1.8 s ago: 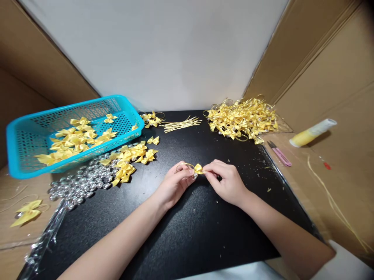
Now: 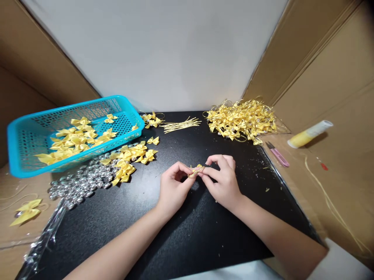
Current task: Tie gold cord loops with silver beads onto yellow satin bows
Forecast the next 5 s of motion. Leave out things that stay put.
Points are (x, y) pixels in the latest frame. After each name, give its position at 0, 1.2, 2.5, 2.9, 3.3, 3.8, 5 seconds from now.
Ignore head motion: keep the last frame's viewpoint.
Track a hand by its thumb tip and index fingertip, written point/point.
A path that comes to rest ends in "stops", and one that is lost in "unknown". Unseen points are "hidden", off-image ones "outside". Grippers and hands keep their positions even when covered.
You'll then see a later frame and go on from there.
yellow satin bow with gold cord and silver bead: (198, 170) (191, 163) (195, 170) stops
left hand: (198, 173)/(191, 177) (190, 166)/(181, 169) (194, 174)/(181, 172) (193, 173)/(181, 174) (193, 171)/(180, 173) (194, 172)/(181, 173) (194, 171)/(184, 173)
right hand: (201, 170)/(198, 173) (225, 157)/(223, 156) (211, 174)/(207, 178) (209, 177)/(204, 182) (209, 176)/(204, 180) (207, 175)/(204, 178) (200, 182)/(195, 185)

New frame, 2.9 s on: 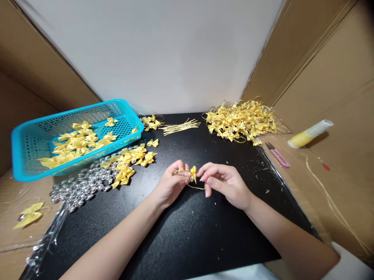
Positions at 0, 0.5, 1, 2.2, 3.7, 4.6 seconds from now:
right hand: (207, 180)/(202, 185) (207, 178)/(202, 182) (206, 178)/(203, 180) (199, 184)/(194, 188) (199, 179)/(221, 180) (203, 176)/(221, 178)

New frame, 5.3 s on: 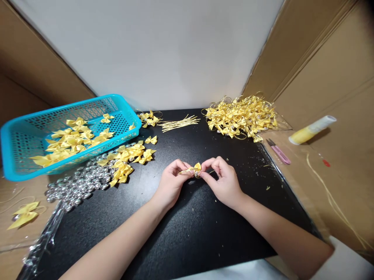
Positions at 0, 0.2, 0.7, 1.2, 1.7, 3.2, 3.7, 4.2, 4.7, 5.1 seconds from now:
yellow satin bow with gold cord and silver bead: (198, 169) (197, 169) (198, 172) (197, 175) (198, 178) (199, 170) stops
left hand: (196, 171)/(185, 174) (195, 172)/(184, 174) (197, 173)/(186, 174) (197, 175)/(185, 176) (195, 180)/(185, 178) (198, 174)/(185, 175) stops
right hand: (200, 172)/(218, 176) (201, 172)/(215, 176) (207, 169)/(226, 176) (200, 178)/(222, 181) (201, 179)/(223, 177) (205, 174)/(223, 175) (204, 174)/(222, 174) (203, 173)/(221, 174) (200, 174)/(223, 176) (201, 177)/(216, 177)

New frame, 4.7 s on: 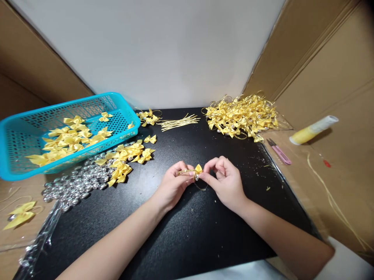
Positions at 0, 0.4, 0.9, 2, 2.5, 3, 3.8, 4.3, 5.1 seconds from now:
yellow satin bow with gold cord and silver bead: (198, 170) (197, 170) (197, 171) (198, 171) (198, 173) (194, 172) (197, 183) (197, 178) (201, 179)
left hand: (197, 174)/(184, 176) (196, 173)/(183, 175) (197, 174)/(184, 176) (198, 176)/(184, 177) (198, 177)/(184, 177) (194, 174)/(183, 173) (195, 186)/(185, 181) (195, 180)/(185, 178) (193, 194)/(198, 202)
right hand: (200, 174)/(223, 176) (200, 178)/(216, 177) (198, 177)/(212, 173) (201, 176)/(209, 174) (200, 176)/(209, 172) (199, 183)/(206, 175) (198, 183)/(205, 187) (197, 183)/(202, 181) (208, 170)/(205, 172)

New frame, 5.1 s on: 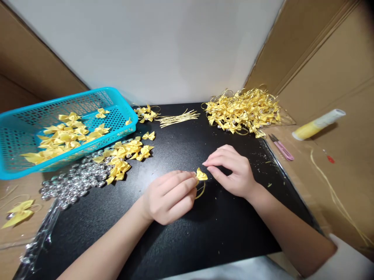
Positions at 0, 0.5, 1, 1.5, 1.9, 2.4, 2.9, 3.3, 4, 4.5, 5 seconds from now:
yellow satin bow with gold cord and silver bead: (201, 176) (204, 180) (204, 182) (206, 184) (205, 183) (205, 182) (202, 180) (203, 179) (198, 177) (201, 176) (198, 170)
left hand: (193, 192)/(198, 199) (194, 196)/(199, 202) (200, 198)/(199, 204) (197, 198)/(202, 203) (198, 194)/(200, 199) (198, 194)/(197, 198) (198, 193)/(197, 196) (197, 188)/(197, 194) (197, 183)/(190, 188) (197, 186)/(196, 192) (194, 181)/(193, 187)
right hand: (209, 167)/(205, 169) (206, 178)/(203, 180) (205, 175)/(207, 181) (205, 179)/(206, 183) (202, 176)/(203, 182) (202, 177)/(205, 181) (207, 178)/(204, 178) (206, 172)/(204, 176) (208, 168)/(204, 170) (204, 171)/(202, 173) (206, 173)/(205, 178)

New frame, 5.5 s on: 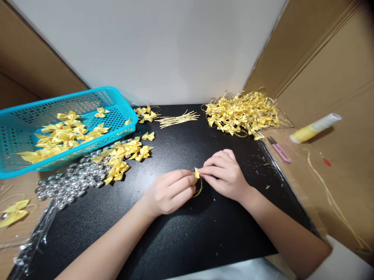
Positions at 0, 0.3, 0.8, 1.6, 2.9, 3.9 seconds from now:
yellow satin bow with gold cord and silver bead: (197, 173) (198, 175) (203, 183) (204, 185) (200, 178) (193, 166)
left hand: (194, 186)/(194, 191) (194, 186)/(193, 191) (199, 195)/(196, 201) (200, 199)/(196, 205) (197, 192)/(197, 197) (191, 168)/(181, 172)
right hand: (202, 171)/(199, 175) (202, 177)/(203, 182) (204, 178)/(203, 183) (202, 180)/(206, 185) (205, 176)/(199, 177) (190, 185)/(197, 172)

